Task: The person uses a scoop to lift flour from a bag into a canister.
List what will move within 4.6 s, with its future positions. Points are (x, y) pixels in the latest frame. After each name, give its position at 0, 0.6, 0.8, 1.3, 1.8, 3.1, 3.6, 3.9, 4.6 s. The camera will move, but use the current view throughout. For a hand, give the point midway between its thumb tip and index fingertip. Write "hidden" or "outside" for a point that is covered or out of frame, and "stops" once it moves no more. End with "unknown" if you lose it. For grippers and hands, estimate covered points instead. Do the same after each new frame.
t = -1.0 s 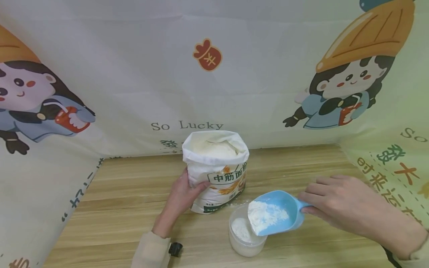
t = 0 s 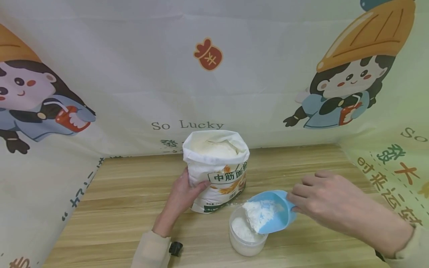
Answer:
light blue plastic scoop: (273, 210) (268, 208) (268, 206) (269, 207) (273, 200) (260, 150) (250, 137) (247, 135) (239, 139)
right hand: (279, 199) (281, 193) (281, 193) (280, 197) (287, 192) (277, 154) (266, 140) (261, 135) (250, 135)

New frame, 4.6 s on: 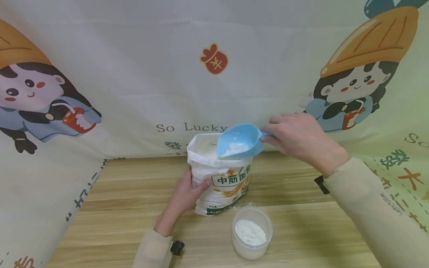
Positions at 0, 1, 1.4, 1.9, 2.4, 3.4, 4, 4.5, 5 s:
light blue plastic scoop: (243, 141) (236, 146) (235, 149) (231, 151) (229, 152) (226, 153) (226, 151) (227, 149) (230, 149)
right hand: (254, 138) (246, 135) (243, 141) (239, 146) (236, 149) (230, 152) (232, 150) (237, 146) (241, 147)

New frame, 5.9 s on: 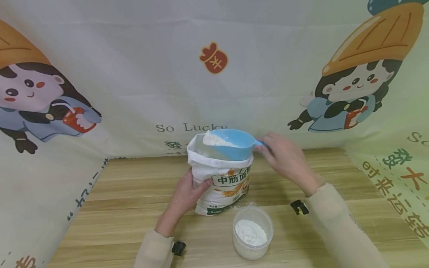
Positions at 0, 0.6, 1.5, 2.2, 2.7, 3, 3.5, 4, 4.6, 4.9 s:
light blue plastic scoop: (234, 144) (242, 142) (257, 145) (269, 153) (278, 165) (283, 173) (289, 189) (289, 204) (287, 211) (285, 212)
right hand: (248, 145) (256, 145) (270, 147) (284, 157) (290, 166) (294, 173) (301, 186) (300, 197) (298, 201) (295, 202)

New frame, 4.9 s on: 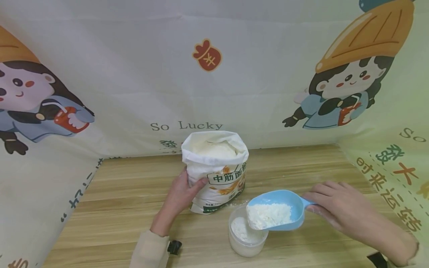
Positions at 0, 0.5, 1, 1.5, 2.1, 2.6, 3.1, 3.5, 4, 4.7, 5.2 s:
light blue plastic scoop: (280, 209) (279, 209) (278, 209) (278, 209) (275, 208) (274, 209) (272, 208) (270, 208) (268, 207) (269, 206) (273, 185)
right hand: (290, 199) (290, 197) (289, 196) (284, 196) (285, 195) (282, 194) (281, 191) (280, 190) (276, 191) (280, 191) (286, 175)

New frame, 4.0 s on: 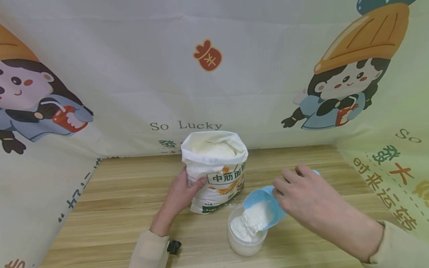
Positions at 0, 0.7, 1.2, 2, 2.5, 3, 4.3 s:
light blue plastic scoop: (267, 206) (268, 205) (272, 184) (254, 141) (241, 142) (235, 146) (226, 153)
right hand: (275, 190) (279, 191) (285, 174) (268, 141) (256, 140) (250, 140) (232, 151)

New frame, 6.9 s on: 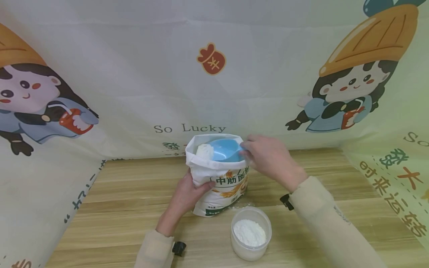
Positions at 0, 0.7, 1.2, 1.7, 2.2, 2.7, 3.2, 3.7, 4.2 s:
light blue plastic scoop: (225, 150) (228, 149) (230, 147) (236, 144) (242, 144) (249, 145) (257, 153) (267, 162) (277, 181)
right hand: (234, 151) (240, 151) (243, 150) (248, 147) (255, 147) (262, 150) (273, 157) (281, 165) (290, 178)

